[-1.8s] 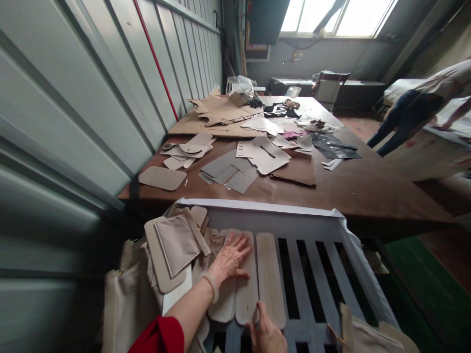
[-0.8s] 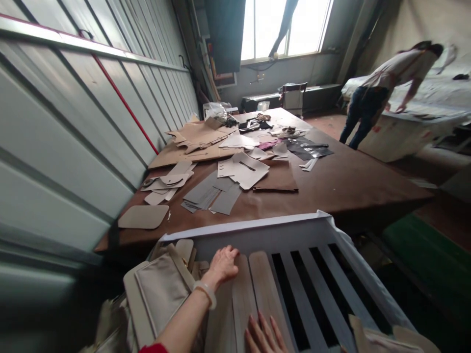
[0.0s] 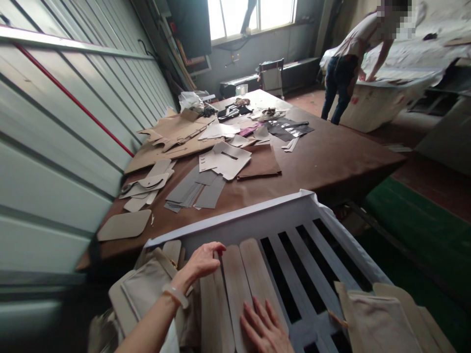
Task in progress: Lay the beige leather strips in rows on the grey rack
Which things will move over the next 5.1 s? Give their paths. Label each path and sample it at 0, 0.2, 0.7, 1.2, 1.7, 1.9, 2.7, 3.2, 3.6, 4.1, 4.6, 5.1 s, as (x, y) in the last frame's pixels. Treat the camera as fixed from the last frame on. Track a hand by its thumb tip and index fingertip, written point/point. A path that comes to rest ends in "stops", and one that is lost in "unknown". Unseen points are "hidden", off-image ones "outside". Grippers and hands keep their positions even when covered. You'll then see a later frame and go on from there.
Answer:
beige leather strip with fabric pocket: (377, 322) (377, 322) (377, 322) (377, 322) (377, 322) (377, 322) outside outside (361, 330) (307, 272) (294, 266) (287, 277)
left hand: (213, 263)/(224, 253) (207, 257)/(214, 254) (217, 256)/(217, 248) (226, 262)/(232, 258) (250, 283)/(248, 258) (249, 282)/(248, 257) (255, 293)/(254, 272) (258, 299)/(253, 271) (267, 311)/(259, 272) (269, 309)/(263, 272) (272, 297)/(265, 269) (278, 292)/(269, 269)
right hand: (246, 341)/(242, 317) (248, 338)/(242, 317) (248, 338)/(242, 317) (250, 336)/(243, 317) (250, 349)/(247, 312) (269, 326)/(265, 297) outside outside/(403, 349) outside/(406, 352) (308, 254)/(314, 267) (294, 248)/(296, 258) (288, 260)/(292, 271)

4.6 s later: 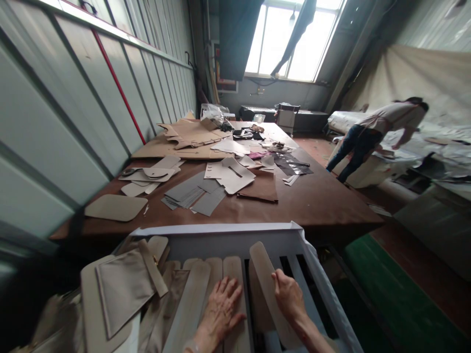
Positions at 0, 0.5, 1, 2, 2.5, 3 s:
beige leather strip with fabric pocket: (272, 292) (262, 302) (259, 305) stops
beige leather strip with fabric pocket: outside outside outside outside outside (324, 317)
left hand: (244, 319)/(244, 289) (252, 315)/(248, 290) (251, 315)/(251, 283) (249, 315)/(250, 288) (249, 316)/(251, 288) (252, 323)/(254, 288)
right hand: (276, 275)/(275, 285) (268, 286)/(268, 298) (264, 285)/(264, 297) outside unknown

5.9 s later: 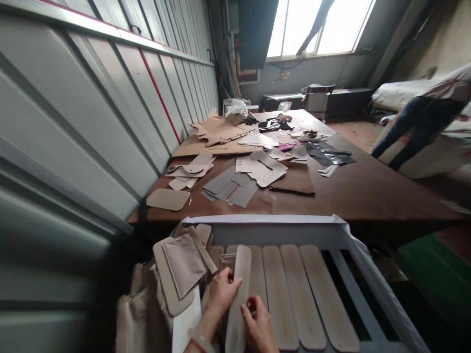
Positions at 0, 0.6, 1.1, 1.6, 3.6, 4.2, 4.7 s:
beige leather strip with fabric pocket: (239, 294) (407, 315) (391, 299) (365, 291) (366, 286) stops
beige leather strip with fabric pocket: (181, 265) (181, 265) (181, 265) (181, 265) (173, 263) (291, 278) (422, 294)
left hand: (236, 280)/(233, 282) (309, 292)/(299, 274) (340, 308)/(331, 283) (342, 300)/(329, 273) (193, 282)/(193, 273) unknown
right hand: (245, 305)/(246, 306) (425, 342)/(400, 331) (401, 313)/(390, 310) (363, 298)/(360, 303) unknown

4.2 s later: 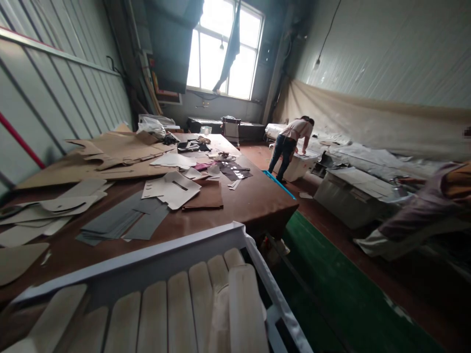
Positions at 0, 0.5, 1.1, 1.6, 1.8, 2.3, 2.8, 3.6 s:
beige leather strip with fabric pocket: (182, 303) (270, 264) (264, 274) (259, 276) stops

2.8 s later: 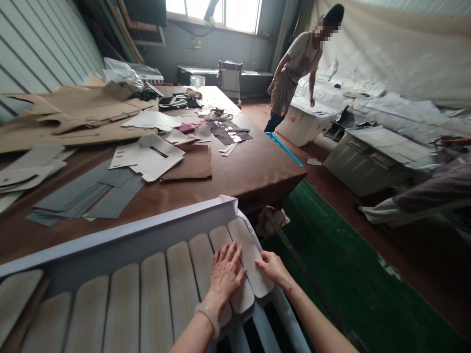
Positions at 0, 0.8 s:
right hand: (257, 262)/(260, 266) (261, 265)/(267, 257)

